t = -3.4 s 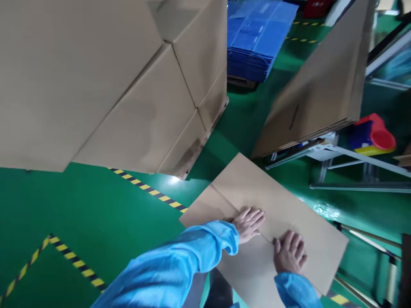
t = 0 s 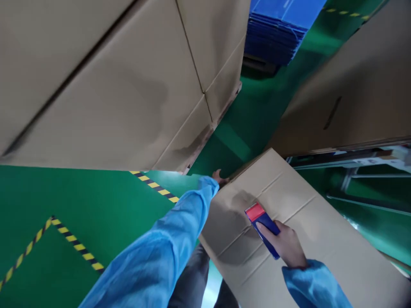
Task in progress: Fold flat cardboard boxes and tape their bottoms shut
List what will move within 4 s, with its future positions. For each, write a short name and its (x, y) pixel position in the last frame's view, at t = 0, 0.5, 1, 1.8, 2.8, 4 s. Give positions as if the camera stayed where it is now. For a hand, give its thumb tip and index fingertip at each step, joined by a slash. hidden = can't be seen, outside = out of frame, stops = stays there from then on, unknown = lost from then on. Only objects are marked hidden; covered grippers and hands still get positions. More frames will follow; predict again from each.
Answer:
large brown cardboard box: (292, 244) (294, 259) (258, 229) (265, 231) (283, 239) (309, 274)
red and blue tape dispenser: (263, 228) (263, 231) outside outside outside hidden
left hand: (226, 175)/(223, 174) (239, 172)/(233, 178) (241, 170)/(233, 167) (332, 269)/(333, 248) outside (403, 253)/(390, 241)
right hand: (258, 224)/(266, 232) (254, 225)/(261, 228) outside outside outside unknown

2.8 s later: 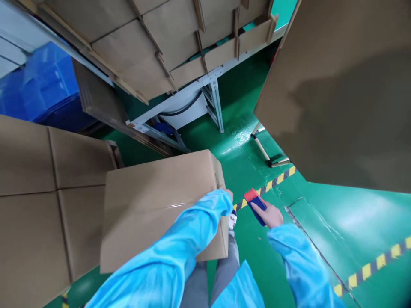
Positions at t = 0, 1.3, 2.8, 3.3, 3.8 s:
large brown cardboard box: (164, 210) (175, 211) stops
red and blue tape dispenser: (256, 205) hidden outside outside outside
left hand: (249, 195)/(242, 198) (207, 143)/(206, 142) (199, 282)/(204, 276) (109, 180)/(110, 182) (134, 186)/(132, 178)

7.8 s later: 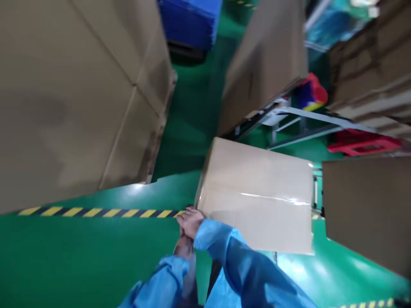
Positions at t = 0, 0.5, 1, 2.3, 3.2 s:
large brown cardboard box: (257, 197) (263, 201) (300, 208) (290, 207) (289, 200)
right hand: (176, 226)/(174, 221) (317, 254)/(306, 252) (316, 243)/(303, 236) (307, 203)/(291, 201) (306, 217)/(292, 217)

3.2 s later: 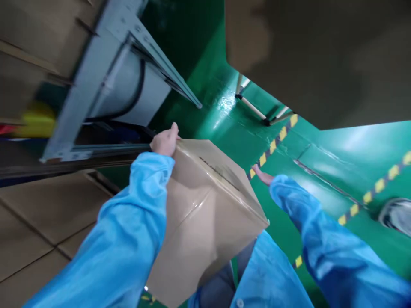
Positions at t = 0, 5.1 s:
right hand: (263, 170)/(259, 174) (166, 118)/(170, 122)

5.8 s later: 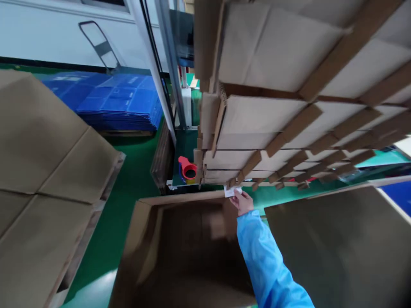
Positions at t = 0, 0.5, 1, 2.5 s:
small white label: (271, 236) outside hidden outside

